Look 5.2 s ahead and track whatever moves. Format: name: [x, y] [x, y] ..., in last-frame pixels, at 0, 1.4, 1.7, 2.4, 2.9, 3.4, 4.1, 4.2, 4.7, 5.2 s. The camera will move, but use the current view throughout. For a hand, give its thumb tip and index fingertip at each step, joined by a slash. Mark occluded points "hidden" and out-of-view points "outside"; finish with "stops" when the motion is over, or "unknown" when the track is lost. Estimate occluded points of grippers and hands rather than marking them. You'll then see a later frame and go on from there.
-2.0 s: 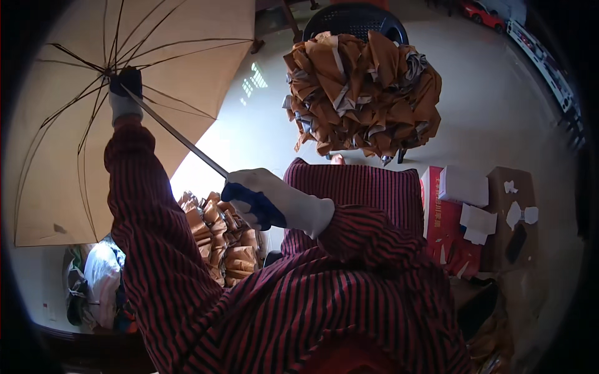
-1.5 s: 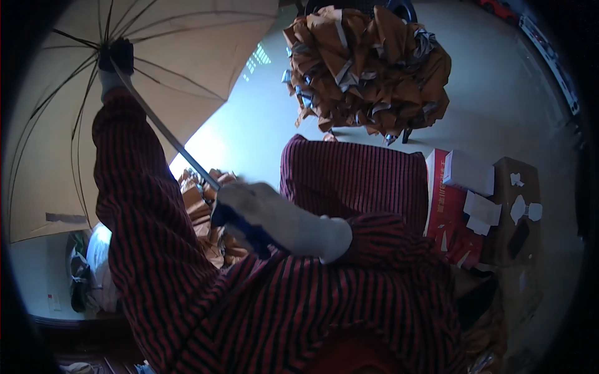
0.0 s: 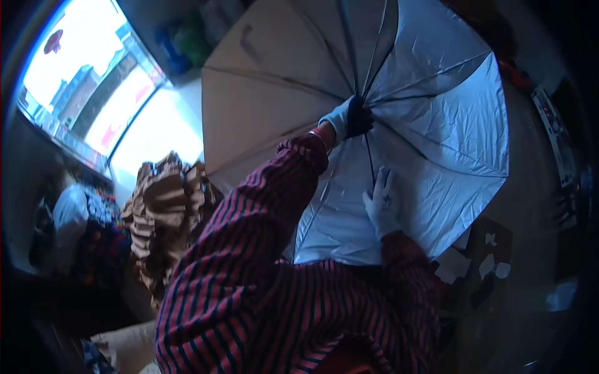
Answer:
tan and silver umbrella: [363, 105] [354, 108] [358, 95] [358, 82] [355, 86] [352, 83] [356, 90] stops
red tagging gun: [450, 286] [450, 286] [450, 286] [450, 286] [450, 286] [445, 282] [514, 238] [513, 191] [377, 137] [371, 138]
left hand: [372, 119]/[368, 119] [322, 184]/[320, 172] [329, 173]/[328, 161] [328, 164]/[328, 156] [325, 163]/[325, 155] [325, 165]/[324, 156] [331, 169]/[324, 157] [331, 166]/[326, 154] [329, 149]/[331, 144] [336, 142]/[334, 137]
right hand: [370, 192]/[383, 173] [380, 186]/[384, 178] [425, 138]/[428, 129] [516, 143]/[518, 136] [416, 273]/[420, 280] [428, 286]/[435, 292] [489, 239]/[498, 238] [476, 209]/[488, 201] [354, 143]/[351, 149] [347, 147]/[345, 149]

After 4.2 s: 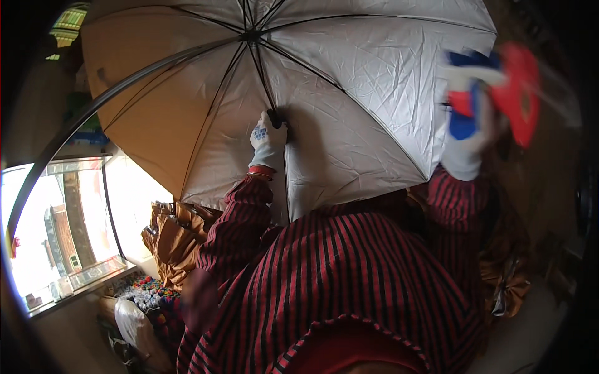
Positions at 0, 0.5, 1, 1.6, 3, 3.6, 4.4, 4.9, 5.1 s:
tan and silver umbrella: [251, 36] [251, 35] [248, 36] [248, 36] [260, 26] [254, 15] [241, 31] stops
red tagging gun: [513, 93] [294, 79] [287, 87] [295, 81] [299, 78] [311, 65] [287, 74] [285, 84] [286, 83]
left hand: [281, 121]/[268, 113] [266, 109]/[265, 103] [268, 98]/[263, 94] [267, 99]/[263, 94] [262, 92]/[255, 90] [250, 76]/[235, 64] [258, 97]/[256, 91] stops
right hand: [458, 94]/[468, 79] [284, 88]/[285, 95] [280, 97]/[280, 99] [290, 98]/[285, 98] [292, 89]/[287, 92] [296, 75]/[297, 70] [276, 88]/[278, 92] [277, 96]/[279, 100] [277, 99]/[278, 104]

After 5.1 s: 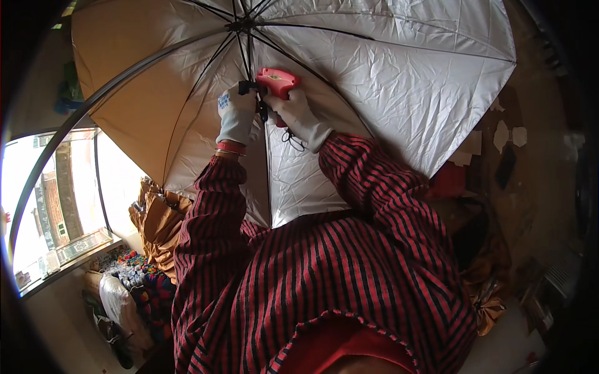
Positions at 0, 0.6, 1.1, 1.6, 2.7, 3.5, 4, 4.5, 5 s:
red tagging gun: [278, 81] [281, 80] [277, 77] [275, 76] [327, 54] [278, 86] [283, 81] [279, 88] [284, 85]
right hand: [268, 96]/[269, 101] [271, 96]/[268, 91] [271, 101]/[267, 89] [265, 110]/[264, 101] [304, 66]/[306, 62] [269, 96]/[271, 95] [270, 92]/[270, 96] [268, 101]/[270, 104] [278, 96]/[271, 94]

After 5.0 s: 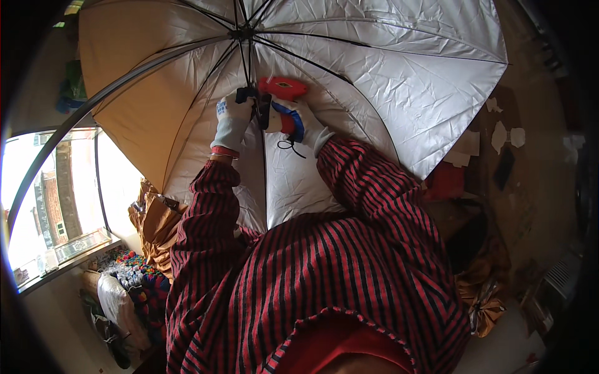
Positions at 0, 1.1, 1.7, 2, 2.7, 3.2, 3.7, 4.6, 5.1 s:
tan and silver umbrella: [244, 33] [245, 36] [237, 36] [231, 9] [242, 33] [244, 27] [255, 30] [250, 33] [247, 37]
red tagging gun: [283, 88] [277, 83] [278, 83] [274, 85] [309, 84] [314, 78] [290, 83] [287, 87] [284, 84]
left hand: [248, 97]/[246, 94] [254, 98]/[252, 94] [247, 94]/[241, 92] [212, 64]/[199, 59] [272, 98]/[260, 88] [250, 99]/[242, 90] [259, 95]/[257, 89] [256, 97]/[257, 98] [253, 100]/[257, 100]
right hand: [276, 98]/[270, 96] [262, 93]/[257, 99] [269, 92]/[265, 98] [269, 100]/[266, 94] [301, 84]/[307, 79] [298, 92]/[300, 85] [277, 94]/[278, 97] [285, 97]/[274, 95] [277, 114]/[267, 98]

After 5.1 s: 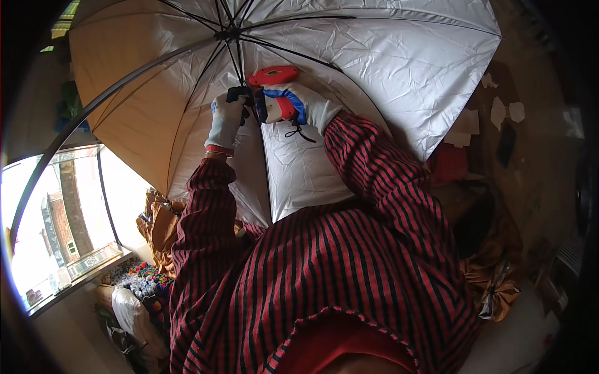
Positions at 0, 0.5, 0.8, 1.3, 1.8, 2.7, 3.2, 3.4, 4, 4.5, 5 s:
tan and silver umbrella: [229, 34] [228, 34] [233, 32] [220, 27] [221, 30] [236, 26] [230, 28] [229, 33] [229, 36] [228, 32] [219, 8]
red tagging gun: [274, 77] [272, 78] [273, 77] [273, 74] [293, 70] [276, 74] [277, 76] [278, 76] [275, 79] [269, 76] [281, 69]
left hand: [244, 96]/[248, 96] [243, 97]/[246, 96] [250, 94]/[249, 94] [232, 91]/[228, 87] [262, 103]/[242, 87] [254, 90]/[249, 84] [248, 93]/[248, 90] [247, 94]/[248, 93] [246, 96]/[248, 96] [249, 92]/[243, 92] [240, 81]/[215, 65]
right hand: [270, 108]/[259, 93] [265, 89]/[258, 95] [259, 89]/[255, 94] [262, 86]/[257, 93] [281, 82]/[282, 73] [265, 86]/[268, 91] [269, 87]/[266, 85] [275, 88]/[267, 88] [267, 89]/[259, 94] [267, 84]/[261, 91] [275, 83]/[267, 81]

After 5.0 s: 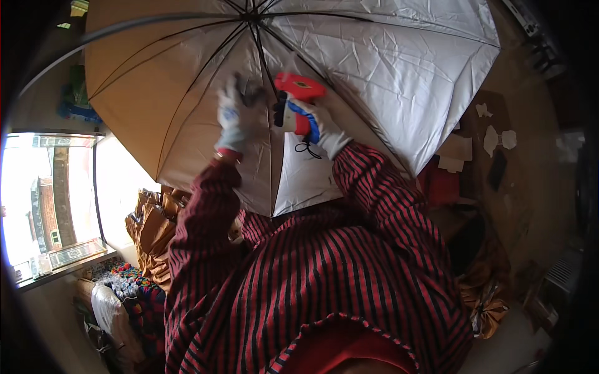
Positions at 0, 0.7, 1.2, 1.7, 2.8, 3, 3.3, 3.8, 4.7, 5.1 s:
tan and silver umbrella: [251, 17] [250, 30] [254, 35] [256, 35] [251, 45] [248, 49] [255, 49] [258, 39] [245, 17] [267, 30]
red tagging gun: [299, 88] [350, 70] [299, 86] [292, 92] [294, 87] [290, 89] [290, 91] [304, 94] [312, 86] [357, 74]
left hand: [260, 93]/[237, 74] [277, 124]/[262, 107] [271, 105]/[263, 97] [269, 99]/[266, 95] [265, 104]/[267, 104] [262, 110]/[264, 110] [271, 109]/[271, 110] [256, 97]/[253, 96] [269, 96]/[257, 83] [271, 116]/[262, 99]
right hand: [292, 101]/[284, 97] [329, 77]/[335, 71] [288, 99]/[286, 99] [282, 105]/[282, 102] [294, 106]/[284, 97] [287, 110]/[279, 104] [283, 113]/[280, 110] [303, 102]/[290, 103] [296, 99]/[297, 95] [336, 75]/[338, 73]

